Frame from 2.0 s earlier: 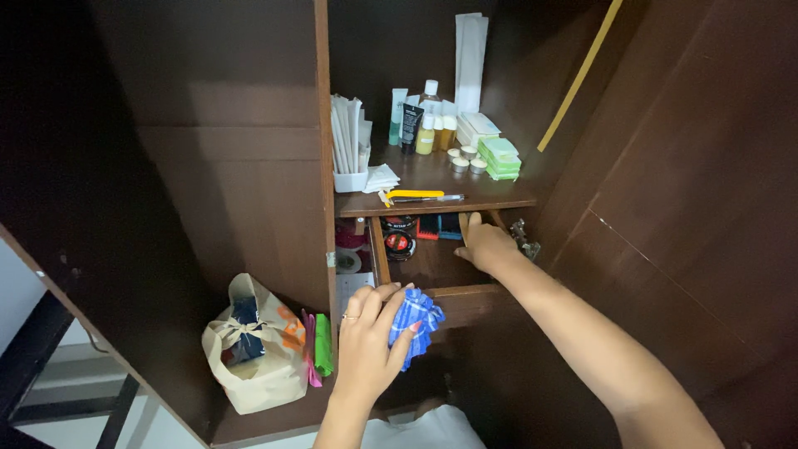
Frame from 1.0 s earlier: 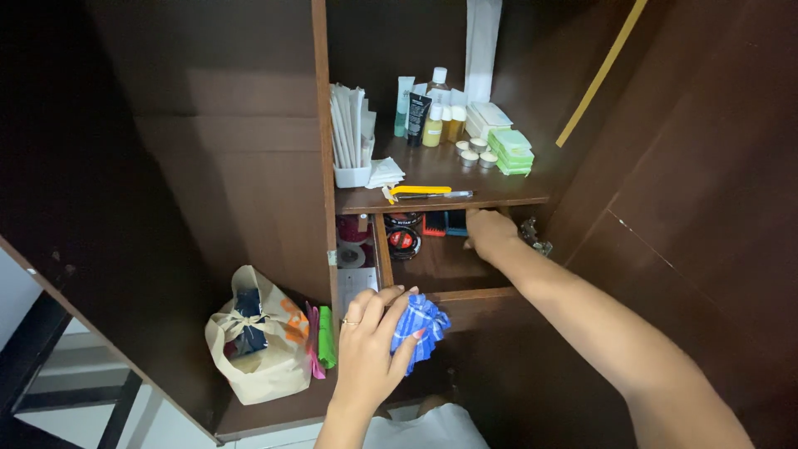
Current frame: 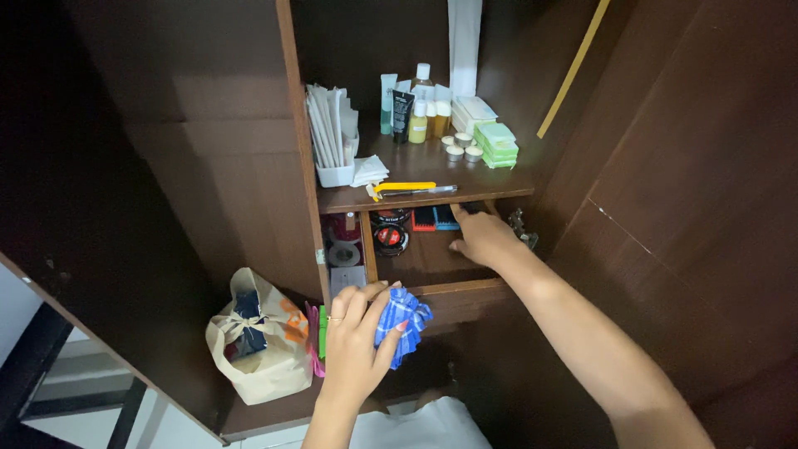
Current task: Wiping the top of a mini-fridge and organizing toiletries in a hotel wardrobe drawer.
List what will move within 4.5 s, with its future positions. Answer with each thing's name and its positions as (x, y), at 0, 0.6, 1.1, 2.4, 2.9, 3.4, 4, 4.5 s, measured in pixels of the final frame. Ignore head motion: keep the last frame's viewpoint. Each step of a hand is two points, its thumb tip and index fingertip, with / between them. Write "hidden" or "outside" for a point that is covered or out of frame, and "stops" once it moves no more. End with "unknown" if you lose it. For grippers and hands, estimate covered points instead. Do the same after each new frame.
blue checked cloth: (403, 322) (407, 322) (403, 326) (399, 325) (447, 342) (487, 342) (475, 287) (463, 267)
yellow razor and pen: (407, 188) (403, 189) (412, 197) hidden (458, 256) (458, 256) (458, 256) hidden
wooden drawer: (434, 258) (434, 258) (434, 258) (434, 258) (434, 258) (447, 263) (440, 240) (439, 227)
left hand: (403, 324)/(392, 288) (404, 324)/(392, 289) (402, 329)/(393, 291) (398, 326)/(386, 294) (445, 344)/(425, 283) (410, 294)/(401, 265) (408, 250)/(391, 215) (397, 230)/(384, 193)
right hand: (460, 241)/(462, 204) (414, 199)/(413, 174) (426, 202)/(434, 195) (414, 262)/(413, 246) (448, 340)/(451, 311) (498, 315)/(513, 282) (483, 266)/(493, 233) (467, 242)/(476, 208)

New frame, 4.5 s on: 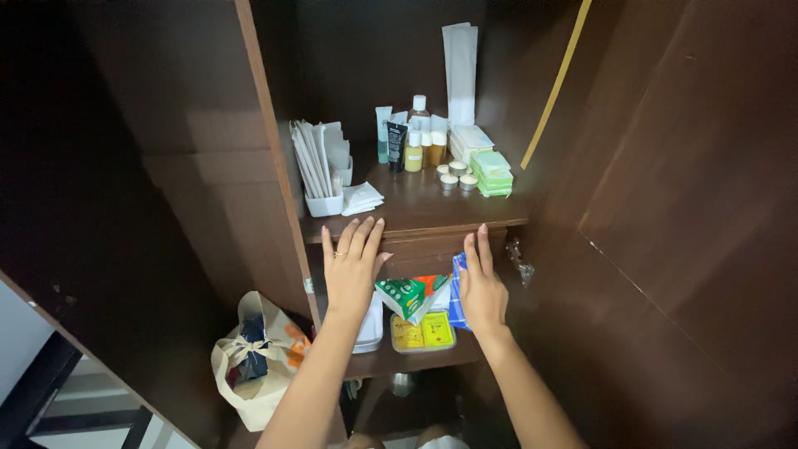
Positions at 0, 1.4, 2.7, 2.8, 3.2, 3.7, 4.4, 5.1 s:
blue checked cloth: (458, 293) (449, 256) (462, 228) (427, 215) (404, 207) (402, 204) (411, 219) (401, 221)
wooden drawer: (430, 253) (400, 246) stops
left hand: (390, 255)/(376, 219) (375, 249)/(387, 227) (375, 252)/(383, 223) (376, 252)/(381, 226) (375, 251)/(379, 228) (376, 208)/(382, 205) (372, 215)/(373, 211) (373, 223)/(374, 218)
right hand: (462, 267)/(470, 233) (429, 263)/(453, 250) (451, 241)/(470, 218) (443, 217)/(455, 194) (397, 198)/(405, 201) (407, 204)/(403, 183) (408, 209)/(392, 200) (390, 235)/(399, 214)

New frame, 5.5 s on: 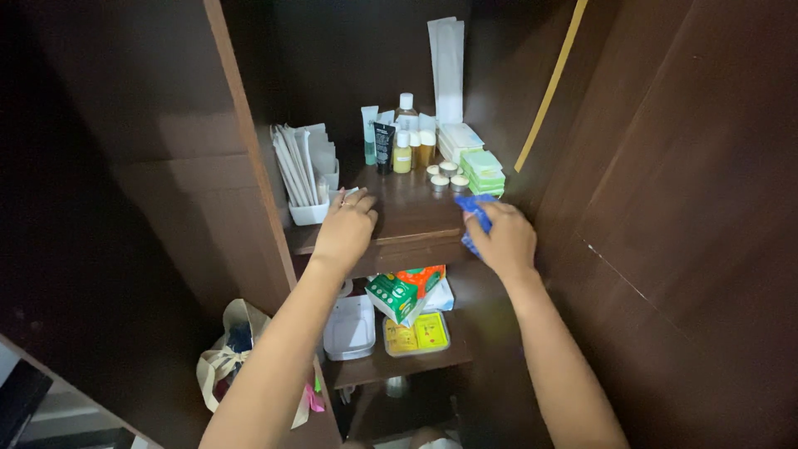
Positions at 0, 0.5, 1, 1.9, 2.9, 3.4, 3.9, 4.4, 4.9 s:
blue checked cloth: (474, 217) (428, 213) (399, 222) (461, 244) (391, 255) (436, 252) (466, 211) (418, 263) (400, 208)
left hand: (367, 222)/(369, 217) (326, 274)/(324, 251) (308, 254)/(285, 228) (298, 260)/(277, 240) (296, 259)/(274, 238) (297, 261)/(277, 239) (305, 261)/(284, 237) stops
right hand: (461, 218)/(471, 207) (414, 215)/(426, 206) (392, 241)/(393, 225) (422, 258)/(449, 235) (364, 265)/(394, 240) (427, 267)/(404, 243) (471, 231)/(464, 207) (435, 244)/(426, 229) (393, 212)/(404, 204)

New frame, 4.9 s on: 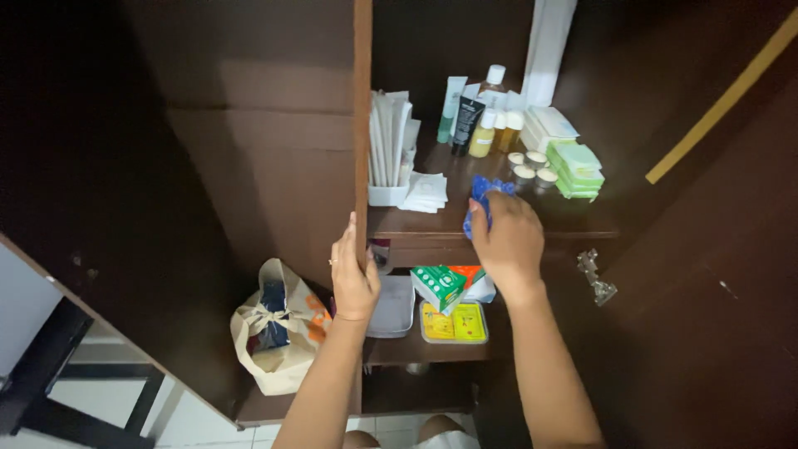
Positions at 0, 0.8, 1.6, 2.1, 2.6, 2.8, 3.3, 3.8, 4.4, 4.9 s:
blue checked cloth: (484, 200) (480, 225) (473, 320) (410, 326) (350, 333) outside outside outside (381, 359) (413, 415)
left hand: (365, 249)/(349, 220) (363, 247)/(346, 218) (362, 255)/(345, 219) (351, 244)/(343, 222) (359, 249)/(343, 201) (371, 251)/(338, 177) (378, 248)/(345, 176) (376, 251)/(347, 173) (364, 255)/(345, 176) (352, 252)/(320, 188)
right hand: (476, 204)/(488, 195) (479, 256)/(482, 221) (503, 332)/(496, 304) (436, 308)/(428, 308) (372, 362)/(369, 327) outside/(408, 427) outside outside (405, 355)/(415, 324) (438, 409)/(441, 381)

